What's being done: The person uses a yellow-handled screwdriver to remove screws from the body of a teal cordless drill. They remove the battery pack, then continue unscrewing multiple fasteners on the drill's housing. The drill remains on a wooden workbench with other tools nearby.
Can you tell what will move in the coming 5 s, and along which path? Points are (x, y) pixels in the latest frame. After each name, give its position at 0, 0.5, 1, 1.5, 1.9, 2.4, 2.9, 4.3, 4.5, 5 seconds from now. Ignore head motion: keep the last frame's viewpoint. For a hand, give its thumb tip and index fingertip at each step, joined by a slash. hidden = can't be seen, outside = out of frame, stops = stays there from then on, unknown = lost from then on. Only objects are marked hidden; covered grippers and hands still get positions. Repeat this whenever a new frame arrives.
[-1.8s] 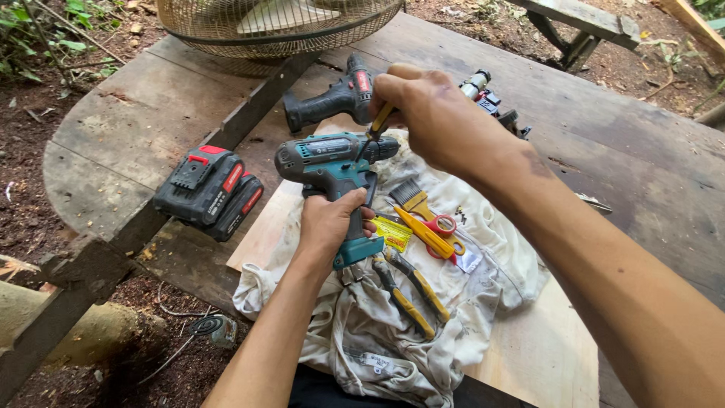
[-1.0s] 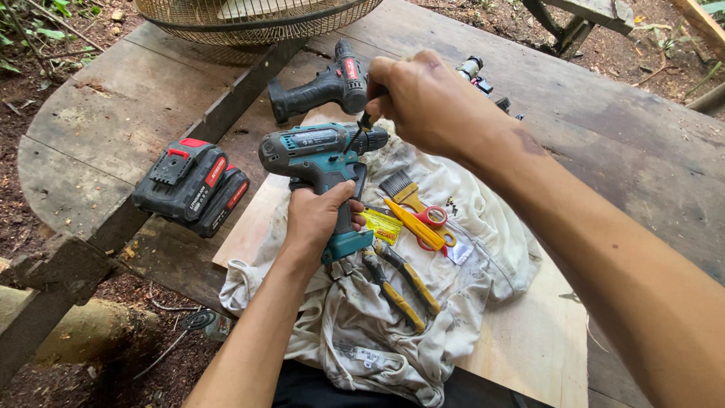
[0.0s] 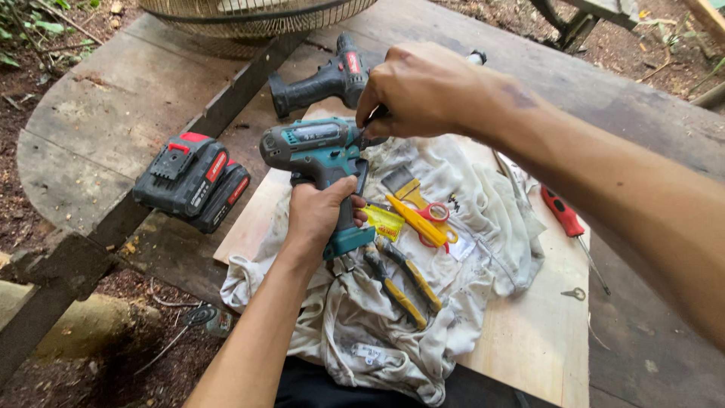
teal cordless drill: (324, 167) (324, 168) (327, 166) (329, 140) (305, 140) (309, 157) (310, 154) (308, 158) (305, 157) (297, 156)
black and yellow screwdriver: (374, 114) (378, 124) (382, 133) (410, 130) (387, 158) (378, 179) (383, 179) (372, 181) (378, 176) (369, 175)
left hand: (352, 178)/(354, 189) (352, 180)/(353, 188) (355, 183)/(359, 182) (362, 166)/(353, 153) (318, 187)/(323, 154) (329, 177)/(321, 176) (325, 183)/(324, 169) (325, 186)/(321, 172) (322, 186)/(319, 169) (318, 186)/(315, 174)
right hand: (374, 136)/(364, 125) (361, 147)/(376, 129) (380, 150)/(375, 136) (399, 143)/(400, 122) (372, 167)/(368, 142) (365, 187)/(356, 164) (368, 186)/(361, 164) (360, 186)/(350, 167) (362, 177)/(354, 164) (365, 188)/(372, 185)

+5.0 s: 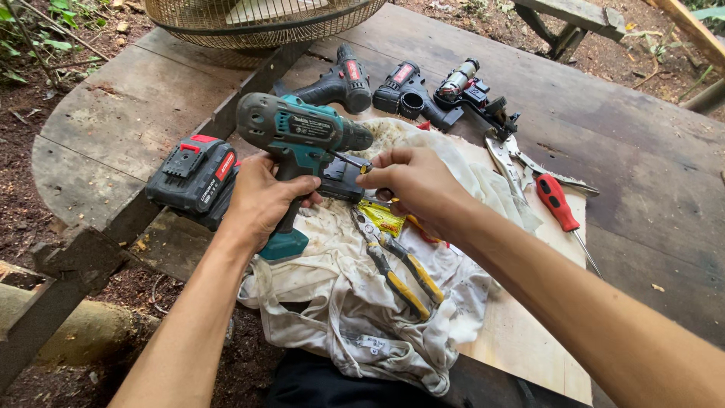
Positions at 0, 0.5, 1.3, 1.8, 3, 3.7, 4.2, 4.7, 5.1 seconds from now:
teal cordless drill: (297, 152) (307, 154) (312, 159) (314, 159) (319, 165) (321, 167) (328, 175) (333, 186) (342, 188)
black and yellow screwdriver: (367, 169) (365, 173) (364, 175) (376, 190) (382, 196) (404, 221) stops
left hand: (318, 181)/(314, 169) (323, 186)/(321, 170) (325, 192)/(323, 178) (323, 200)/(324, 180) (332, 202)/(332, 177) (333, 210)/(332, 152) (323, 176)/(322, 130) (320, 136)/(321, 144) (344, 142)/(338, 145)
right hand: (363, 181)/(370, 179) (361, 177)/(354, 164) (365, 187)/(361, 170) (374, 174)/(361, 177) (379, 203)/(380, 208) (359, 175)/(360, 110) (367, 180)/(373, 129) (368, 175)/(375, 158) (375, 175)/(387, 179)

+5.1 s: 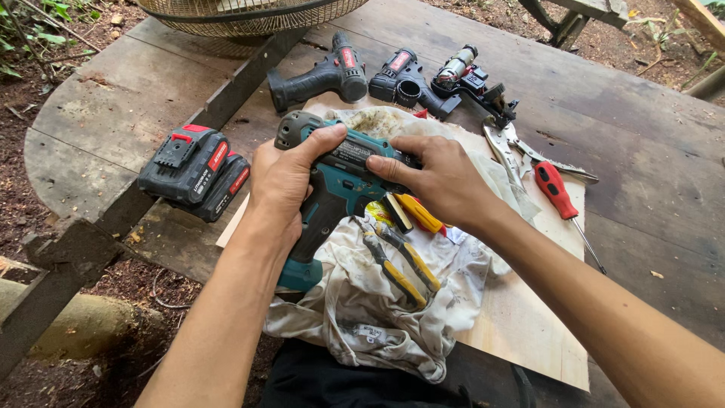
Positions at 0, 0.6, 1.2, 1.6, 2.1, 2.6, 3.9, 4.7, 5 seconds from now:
teal cordless drill: (338, 179) (348, 189) (349, 190) (328, 182) (326, 181) (319, 181) (319, 183) (325, 179) (331, 142)
all-yellow-handled screwdriver: (419, 213) (419, 213) (419, 213) (419, 213) (419, 205) (424, 164) (408, 156) (416, 167) (436, 129)
left hand: (338, 133)/(333, 136) (345, 145)/(343, 139) (356, 148)/(348, 146) (339, 139)/(327, 138) (331, 137)/(320, 133) (326, 140)/(315, 134) (325, 143)/(313, 137) (338, 151)/(317, 135) (332, 126)/(309, 81)
right hand: (370, 166)/(383, 170) (380, 170)/(379, 177) (426, 145)/(413, 151) (423, 188)/(425, 181) (418, 210)/(428, 198) (419, 175)/(414, 156) (383, 157)/(382, 139) (392, 173)/(391, 161) (404, 139)/(405, 117)

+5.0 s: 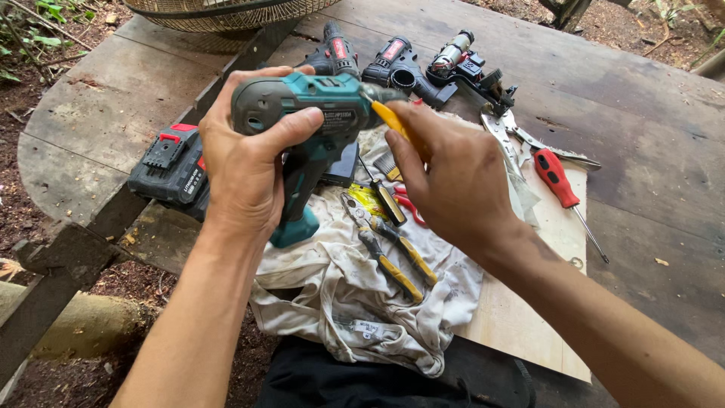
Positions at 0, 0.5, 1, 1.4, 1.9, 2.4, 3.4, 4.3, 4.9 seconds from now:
teal cordless drill: (315, 138) (321, 133) (323, 130) (329, 129) (325, 129) (326, 123) (312, 126) (301, 128) (287, 119)
all-yellow-handled screwdriver: (397, 125) (398, 119) (382, 122) (384, 114) (388, 111) (382, 108) (369, 97) (331, 91) (329, 81)
left hand: (314, 122)/(290, 76) (312, 152)/(290, 100) (345, 152)/(297, 89) (338, 116)/(305, 91) (343, 115)/(317, 70) (344, 105)/(317, 61) (321, 125)/(293, 88) (317, 119)/(296, 120) (293, 111)/(271, 104)
right hand: (391, 133)/(392, 109) (389, 129)/(386, 104) (377, 138)/(370, 103) (374, 126)/(364, 88) (378, 122)/(377, 95) (372, 116)/(369, 91) (373, 117)/(360, 84) (354, 132)/(339, 95) (338, 107)/(329, 81)

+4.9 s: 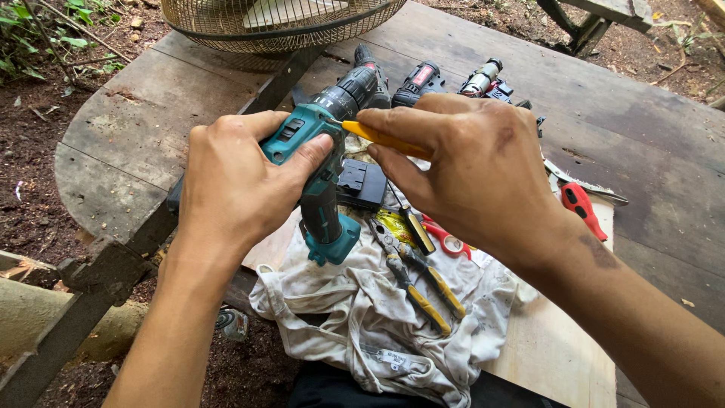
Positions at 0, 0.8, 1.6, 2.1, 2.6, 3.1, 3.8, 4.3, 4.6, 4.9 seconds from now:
all-yellow-handled screwdriver: (386, 139) (381, 136) (384, 137) (384, 138) (367, 136) (373, 136) (370, 142) (386, 157) (380, 150) (375, 146)
left hand: (325, 142)/(302, 132) (327, 141)/(306, 128) (330, 141)/(311, 128) (330, 143)/(309, 131) (334, 142)/(312, 133) (339, 145)/(317, 131) (345, 147)/(320, 142) (342, 149)/(318, 142) (338, 147)/(315, 140) (344, 150)/(318, 145)
right hand: (375, 145)/(367, 118) (371, 142)/(363, 115) (372, 141)/(365, 112) (373, 144)/(366, 115) (364, 154)/(355, 124) (383, 131)/(377, 163) (373, 152)/(374, 132) (390, 138)/(363, 159) (359, 158)/(363, 162) (362, 155)/(376, 142)

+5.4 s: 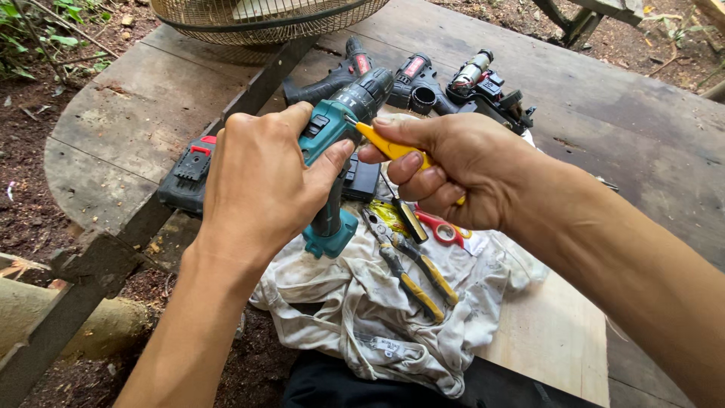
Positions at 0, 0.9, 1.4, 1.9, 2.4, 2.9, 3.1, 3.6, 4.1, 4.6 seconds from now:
all-yellow-handled screwdriver: (400, 152) (375, 132) (390, 140) (394, 130) (388, 128) (395, 139) (393, 137) (413, 136) (449, 189) (481, 190)
left hand: (346, 145)/(313, 142) (351, 139)/(321, 134) (353, 145)/(319, 136) (347, 142)/(325, 132) (354, 142)/(321, 138) (358, 146)/(321, 137) (358, 144)/(326, 135) (351, 138)/(314, 110) (350, 142)/(317, 120) (352, 145)/(316, 119)
right hand: (381, 119)/(369, 157) (375, 145)/(369, 120) (382, 137)/(370, 142) (381, 142)/(399, 130) (384, 126)/(388, 125) (384, 120)/(385, 162) (382, 120)/(383, 166) (410, 139)/(406, 159) (436, 181)/(432, 188) (459, 190)/(472, 192)

